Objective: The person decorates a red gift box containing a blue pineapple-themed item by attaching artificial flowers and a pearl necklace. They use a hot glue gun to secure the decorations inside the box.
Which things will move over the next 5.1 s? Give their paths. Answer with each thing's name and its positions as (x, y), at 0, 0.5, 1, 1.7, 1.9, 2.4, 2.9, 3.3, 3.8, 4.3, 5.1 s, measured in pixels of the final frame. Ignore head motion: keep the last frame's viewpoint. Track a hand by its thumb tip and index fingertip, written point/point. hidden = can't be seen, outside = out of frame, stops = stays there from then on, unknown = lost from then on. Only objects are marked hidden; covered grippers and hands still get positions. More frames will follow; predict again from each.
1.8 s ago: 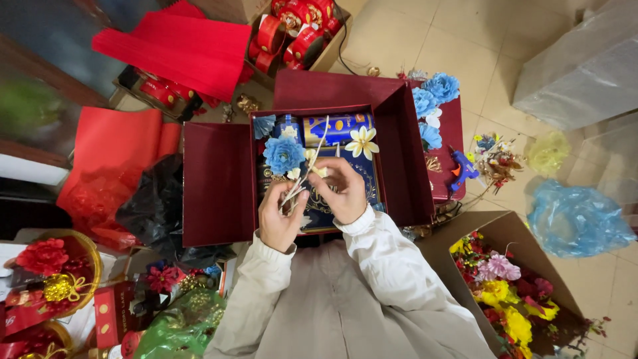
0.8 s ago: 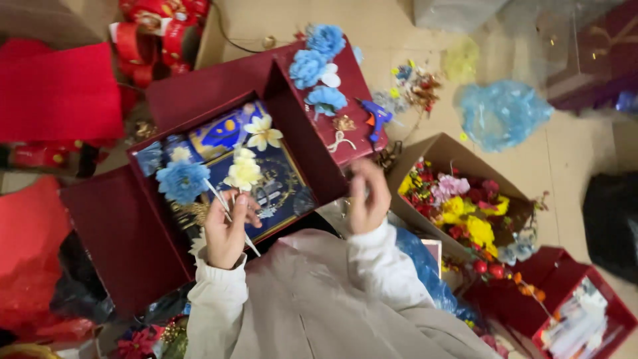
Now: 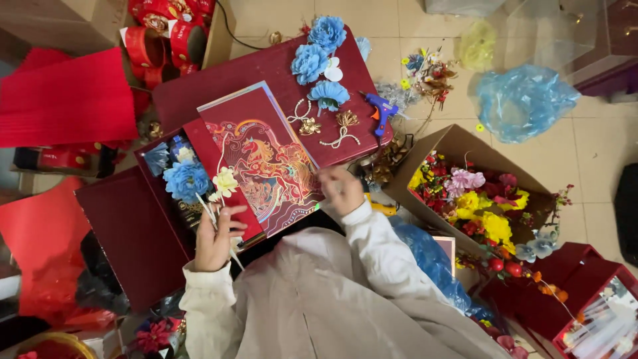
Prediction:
cream artificial flower sprig: (224, 182) (244, 170) (241, 173) (233, 199) (208, 229) (221, 234) (256, 211) (255, 199) (212, 207) (170, 247) (143, 262)
red gift box with hinged flaps: (227, 182) (227, 182) (227, 182) (227, 182) (227, 182) (227, 182) (227, 182) (227, 182) (237, 181) (232, 173) (239, 163)
left hand: (224, 210)/(225, 207) (249, 197)/(253, 195) (248, 199)/(253, 197) (243, 223)/(246, 219) (223, 248)/(227, 243) (237, 257)/(239, 255) (264, 233)/(266, 231) (264, 222)/(266, 220) (228, 226)/(225, 222) (189, 262)/(194, 260) (167, 272)/(169, 272)
right hand: (320, 180)/(319, 172) (343, 173)/(343, 161) (323, 184)/(323, 171) (314, 226)/(309, 216) (339, 224)/(332, 218) (359, 229)/(361, 216) (363, 257)/(359, 252) (344, 202)/(358, 173) (297, 223)/(299, 179) (310, 198)/(314, 167) (354, 160)/(361, 152)

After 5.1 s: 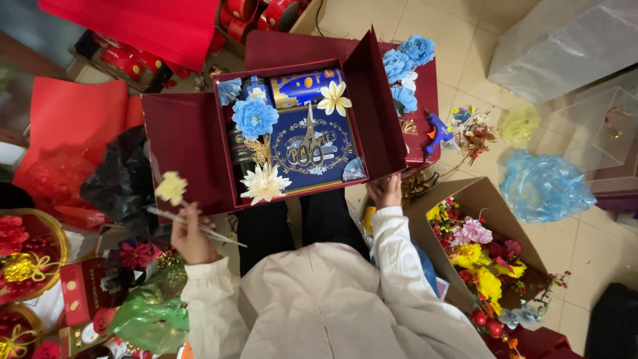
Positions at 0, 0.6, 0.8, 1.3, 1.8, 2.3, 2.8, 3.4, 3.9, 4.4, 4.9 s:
cream artificial flower sprig: (171, 187) (259, 136) (259, 131) (273, 134) (295, 136) (309, 142) (311, 142) (311, 142) (318, 140) (306, 131) (304, 130)
metal scissors: (310, 142) (307, 132) (312, 139) (341, 182) (316, 205) (314, 199) (319, 185) (348, 186) (343, 202) (319, 193) (321, 184)
left hand: (189, 206)/(190, 207) (264, 172)/(265, 160) (267, 177)/(262, 163) (271, 172)/(265, 169) (279, 172)/(273, 164) (290, 174)/(281, 166) (299, 163)/(291, 151) (225, 182)/(209, 170) (307, 152)/(302, 147) (296, 158)/(289, 153) (297, 157)/(294, 154)
right hand: (396, 174)/(404, 170) (301, 152)/(312, 130) (305, 161)/(321, 132) (329, 214)/(330, 181) (309, 231)/(317, 203) (310, 212)/(309, 199) (310, 196)/(311, 185) (336, 190)/(344, 180) (337, 211)/(338, 200) (312, 208)/(317, 190) (315, 196)/(320, 182)

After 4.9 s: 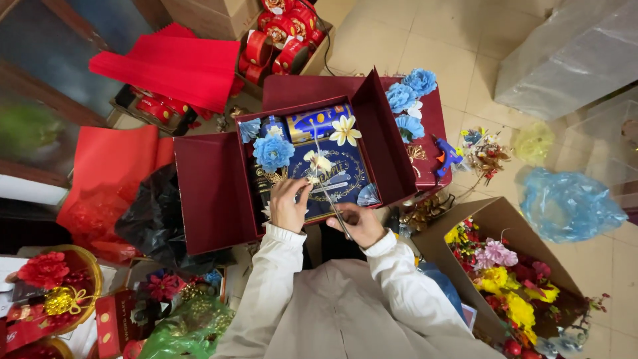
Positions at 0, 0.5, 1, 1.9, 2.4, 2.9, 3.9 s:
cream artificial flower sprig: (318, 162) (330, 175) (331, 205) (329, 172) (302, 168) (300, 168) (312, 178)
metal scissors: (336, 211) (339, 214) (362, 207) (368, 217) (349, 217) (356, 218) (404, 171)
left hand: (312, 187)/(309, 184) (314, 188)/(311, 187) (296, 191)/(291, 180) (322, 182)/(317, 158) (308, 179)/(310, 175) (307, 177)/(299, 158) (309, 182)/(296, 170)
right hand: (331, 223)/(335, 210) (331, 224)/(333, 210) (353, 216)/(352, 206) (359, 224)/(358, 215) (344, 234)/(345, 219) (350, 236)/(357, 222) (401, 182)/(405, 169)

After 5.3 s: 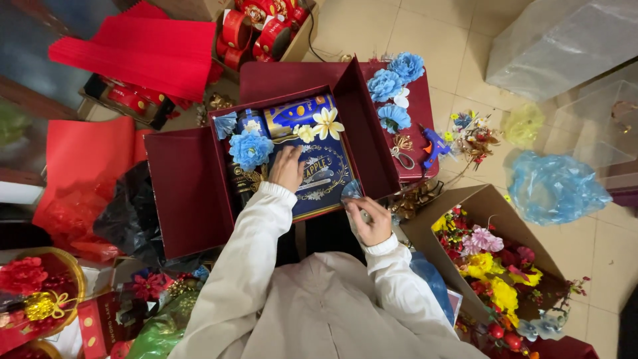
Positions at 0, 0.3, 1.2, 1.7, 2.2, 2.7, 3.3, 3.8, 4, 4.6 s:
cream artificial flower sprig: (305, 133) (306, 132) (305, 129) (309, 130) (289, 116) (253, 126) (253, 127) (264, 125) (279, 121) (301, 129)
blue hot glue gun: (436, 146) (436, 146) (451, 154) (460, 212) (345, 139) (324, 130) (328, 130) (325, 135) (327, 135) (356, 152)
left hand: (303, 161)/(301, 146) (320, 169)/(313, 147) (295, 172)/(296, 162) (300, 138)/(302, 130) (288, 130)/(288, 126) (259, 144)/(257, 136) (259, 146)/(259, 139) (264, 141)/(265, 135) (274, 130)/(277, 128) (294, 132)/(292, 133)
right hand: (349, 204)/(344, 203) (381, 209)/(375, 213) (447, 159)/(452, 163) (446, 225)/(456, 212) (338, 145)/(337, 158) (318, 138)/(324, 154) (323, 138)/(328, 153) (319, 141)/(326, 155) (322, 140)/(328, 155) (350, 156)/(345, 172)

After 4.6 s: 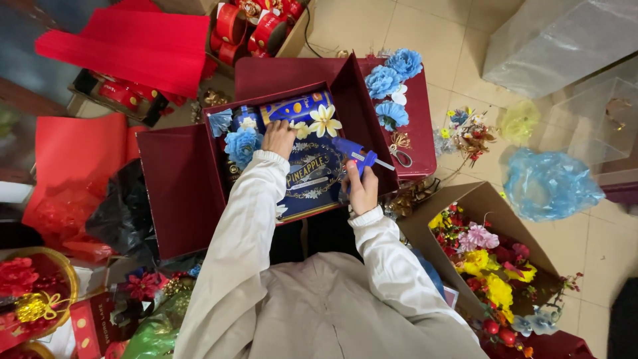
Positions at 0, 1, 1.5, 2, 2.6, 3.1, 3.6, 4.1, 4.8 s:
blue hot glue gun: (358, 156) (360, 157) (371, 178) (364, 192) (374, 198) (372, 202) stops
small cream flower bud: hidden hidden (278, 167) (283, 166) (291, 130) (305, 129) (341, 137) stops
left hand: (293, 133)/(291, 133) (299, 134)/(303, 132) (271, 203)/(273, 190) (280, 178)/(283, 168) (294, 133)/(292, 130) (316, 125)/(315, 122) (341, 142)/(340, 141) stops
right hand: (351, 159)/(346, 176) (353, 163)/(348, 177) (364, 182)/(354, 206) (358, 198)/(354, 219) (367, 205)/(360, 216) (367, 211)/(358, 213) stops

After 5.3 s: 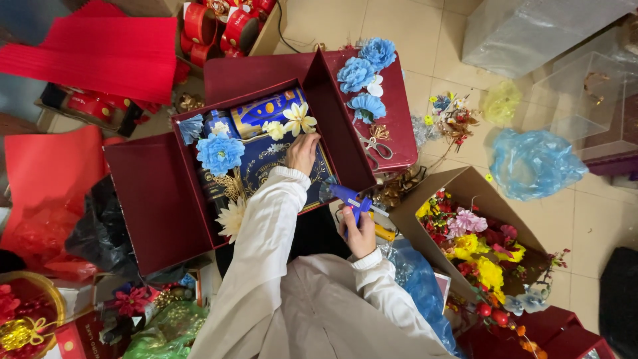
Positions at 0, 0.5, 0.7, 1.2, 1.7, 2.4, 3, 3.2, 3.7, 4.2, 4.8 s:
blue hot glue gun: (352, 200) (348, 197) (351, 195) (351, 197) (348, 195) (434, 193) (407, 134) (411, 130) (411, 130) hidden hidden
white petal decoration: (375, 86) (375, 86) (375, 86) (375, 86) (375, 86) (375, 86) (375, 86) (375, 86) (375, 86) (370, 80) (371, 71)
left hand: (317, 138)/(320, 138) (313, 143)/(319, 136) (309, 136)/(305, 133) (324, 144)/(318, 134) (322, 147)/(321, 138) (292, 248)/(290, 229) (295, 246)/(291, 230) (294, 246)/(290, 231) (292, 246)/(289, 230) (298, 248)/(295, 232) (295, 242)/(291, 227)
right hand: (349, 209)/(340, 211) (346, 207)/(337, 209) (348, 205)/(339, 208) (347, 206)/(339, 209) (346, 204)/(338, 207) (427, 188)/(411, 195) (405, 145)/(409, 142) (390, 136)/(395, 132) (374, 120)/(378, 116) (369, 86)/(370, 86) (376, 81)/(376, 82)

